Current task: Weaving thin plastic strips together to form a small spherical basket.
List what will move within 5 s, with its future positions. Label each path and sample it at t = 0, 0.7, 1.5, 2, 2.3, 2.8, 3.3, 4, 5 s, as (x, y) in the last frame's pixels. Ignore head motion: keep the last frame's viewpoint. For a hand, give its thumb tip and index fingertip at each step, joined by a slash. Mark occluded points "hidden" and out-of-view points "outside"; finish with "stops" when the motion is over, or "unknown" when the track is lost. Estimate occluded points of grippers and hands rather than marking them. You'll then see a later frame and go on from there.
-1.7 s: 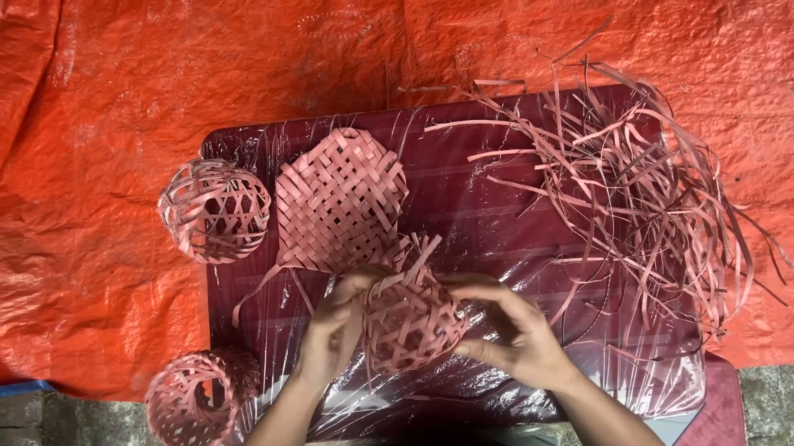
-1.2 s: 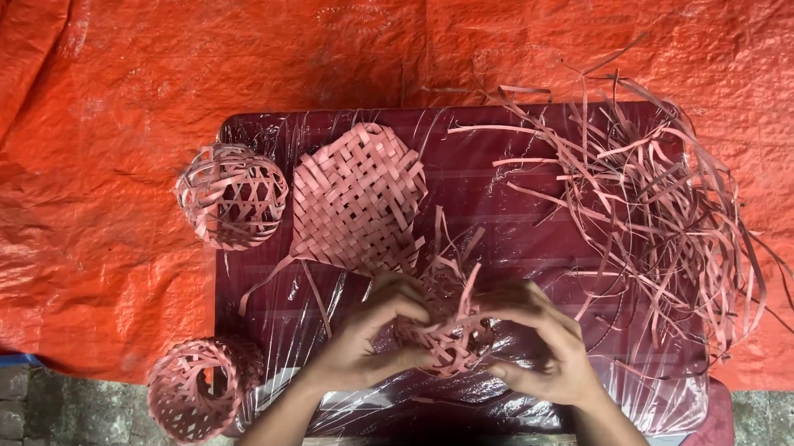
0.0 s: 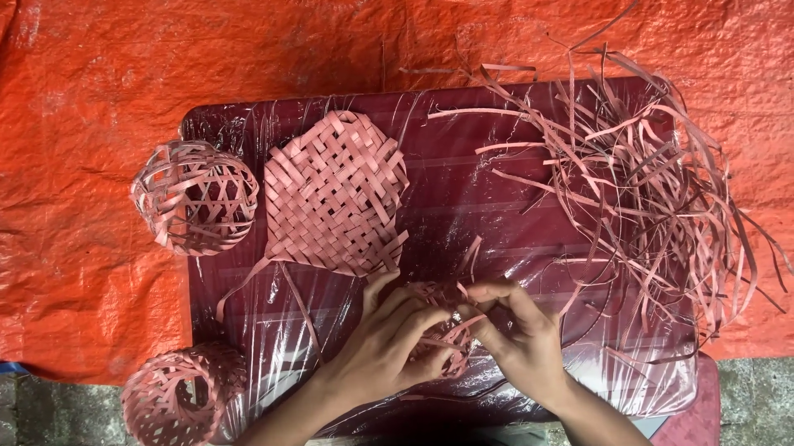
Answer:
small partly woven pink basket: (434, 330) (429, 325) (425, 335) (428, 346) (432, 357) (432, 346) stops
left hand: (451, 351)/(445, 320) (439, 342)/(449, 337) (427, 330)/(429, 329) (439, 340)/(439, 327) (431, 346)/(452, 326) (425, 337)/(443, 305) (429, 338)/(445, 299) (423, 330)/(452, 299) (424, 328)/(447, 294)
right hand: (470, 318)/(474, 292) (477, 310)/(469, 285) (470, 337)/(469, 332) (451, 369)/(448, 347) (441, 367)/(445, 355) (449, 348)/(440, 332) (450, 346)/(453, 330) (449, 347)/(452, 333) (443, 350)/(449, 328)

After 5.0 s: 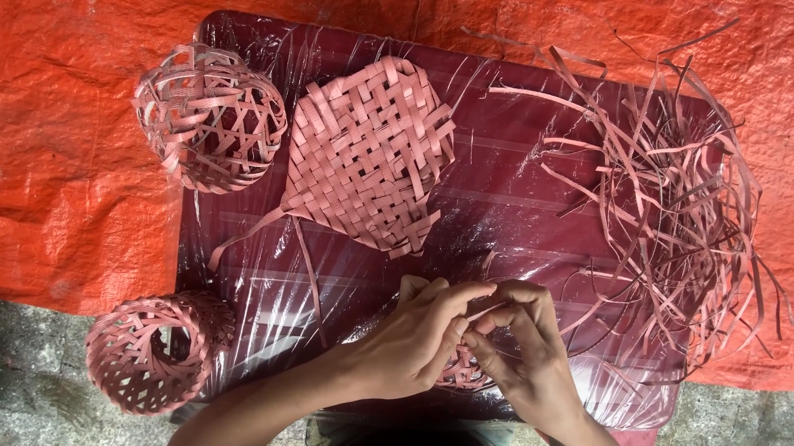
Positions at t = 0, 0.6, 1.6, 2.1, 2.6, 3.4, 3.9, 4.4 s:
small partly woven pink basket: (462, 343) (460, 343) (459, 330) (459, 333) (459, 335) (465, 331) (474, 326) (480, 324)
left hand: (461, 323)/(492, 291) (463, 327)/(492, 294) (464, 384)/(498, 291) (462, 391)/(494, 286) (465, 380)/(501, 290) (466, 390)/(500, 284) (469, 388)/(489, 293) (469, 379)/(488, 285)
right hand: (466, 346)/(477, 324) (470, 354)/(474, 330) (479, 355)/(474, 336) (472, 345)/(479, 335) (472, 344)/(476, 331) (482, 361)/(479, 337) (511, 334)/(515, 297) (515, 339)/(523, 328)

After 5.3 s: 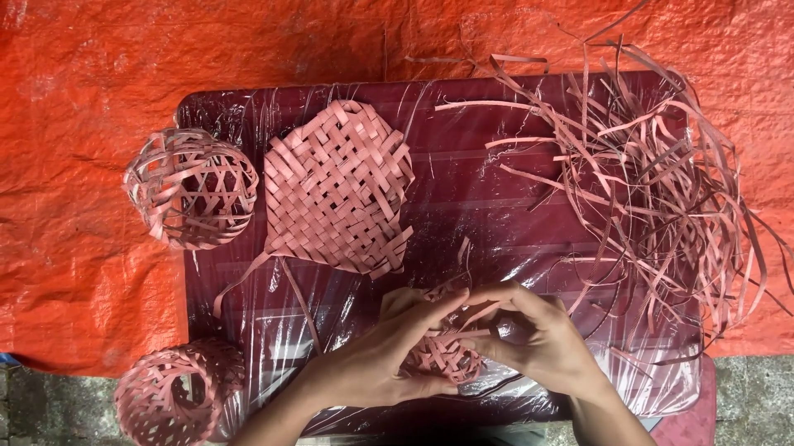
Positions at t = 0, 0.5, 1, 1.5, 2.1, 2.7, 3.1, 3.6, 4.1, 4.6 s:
small partly woven pink basket: (444, 334) (438, 319) (447, 343) (431, 313) (439, 319) (438, 321) stops
left hand: (451, 396)/(460, 301) (450, 339)/(444, 332) (442, 335)/(445, 326) (461, 361)/(449, 370) (456, 325)/(451, 315) (425, 329)/(427, 304) (430, 330)/(432, 313) (419, 325)/(428, 328) (419, 323)/(427, 335) (444, 357)/(428, 326)
right hand: (472, 344)/(468, 301) (463, 335)/(468, 327) (461, 332)/(470, 345) (464, 341)/(478, 312) (467, 328)/(460, 339) (463, 331)/(456, 346) (456, 335)/(452, 348) (456, 344)/(451, 341) (458, 337)/(451, 339) (461, 333)/(453, 336)

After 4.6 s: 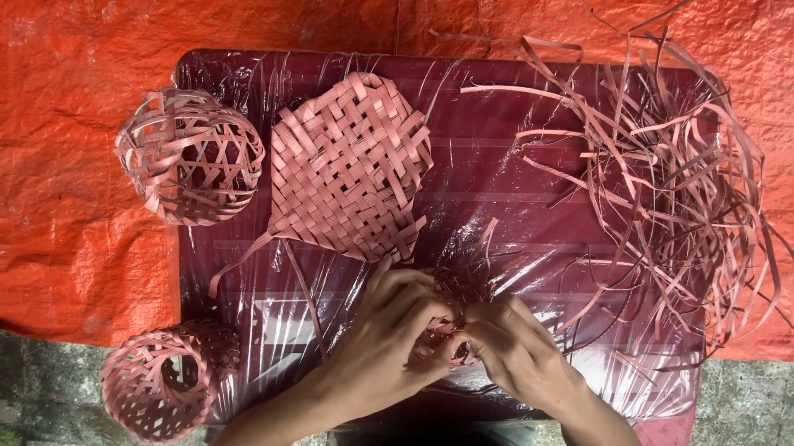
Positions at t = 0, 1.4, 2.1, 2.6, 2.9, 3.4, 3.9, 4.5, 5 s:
small partly woven pink basket: (447, 318) (442, 305) (470, 329) (453, 328) (445, 325) (444, 330) (446, 331) (448, 332) (448, 324)
left hand: (457, 355)/(443, 323) (445, 354)/(445, 326) (445, 341)/(455, 333) (462, 335)/(453, 327) (453, 328)/(441, 322) (449, 322)/(443, 326) (450, 321)/(445, 330) (451, 324)/(451, 326) (446, 331)/(450, 324)
right hand: (475, 331)/(469, 335) (465, 345)/(461, 330) (502, 320)/(495, 307) (485, 336)/(486, 315) (503, 342)/(481, 321) (462, 342)/(468, 321) (461, 342)/(468, 324) (470, 352)/(465, 334) (485, 339)/(477, 317)

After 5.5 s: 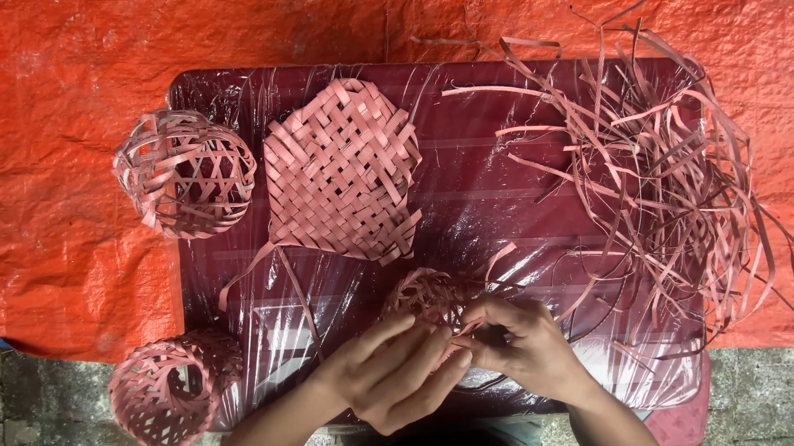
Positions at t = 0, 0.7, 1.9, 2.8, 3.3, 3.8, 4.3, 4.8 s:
small partly woven pink basket: (429, 315) (440, 324) (440, 331) (438, 315) (422, 320) (433, 316) (438, 305) (454, 319)
left hand: (465, 359)/(464, 360) (426, 337)/(430, 338) (424, 330)/(421, 351) (443, 337)/(423, 326) (442, 360)/(438, 322) (419, 349)/(432, 329) (440, 359)/(430, 339) (432, 337)/(434, 327)
right hand: (456, 349)/(460, 335) (453, 359)/(454, 337) (449, 354)/(452, 336) (457, 336)/(454, 326) (454, 331)/(451, 331) (455, 331)/(448, 328) (473, 344)/(481, 316) (489, 327)/(500, 305)

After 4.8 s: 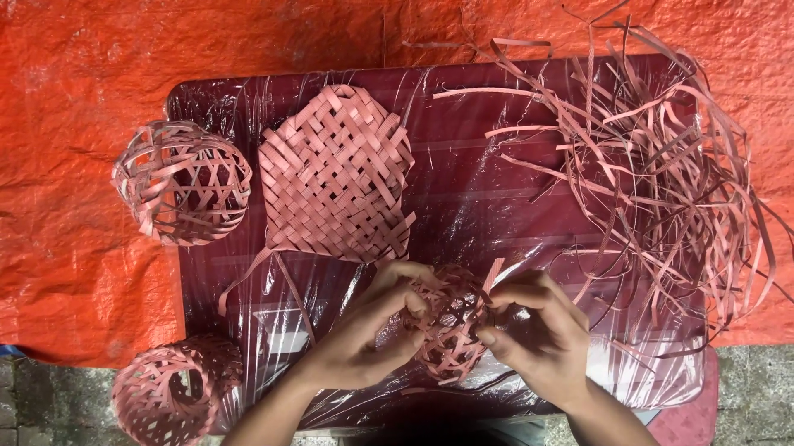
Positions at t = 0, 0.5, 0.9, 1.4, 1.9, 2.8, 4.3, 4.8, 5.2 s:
small partly woven pink basket: (447, 322) (449, 324) (425, 291) (427, 270) (428, 287) (438, 314) stops
left hand: (426, 340)/(426, 330) (461, 360)/(457, 337) (457, 354)/(456, 342) (443, 329)/(443, 317) (444, 334)/(443, 319) (444, 340)/(439, 339) (432, 338)/(435, 317) stops
right hand: (482, 329)/(492, 307) (485, 318)/(491, 301) (501, 358)/(515, 338) (502, 339)/(492, 348) (487, 398)/(473, 318) (469, 361)/(468, 344) (454, 332)/(462, 336) (460, 339)/(467, 342) (458, 362)/(452, 343)

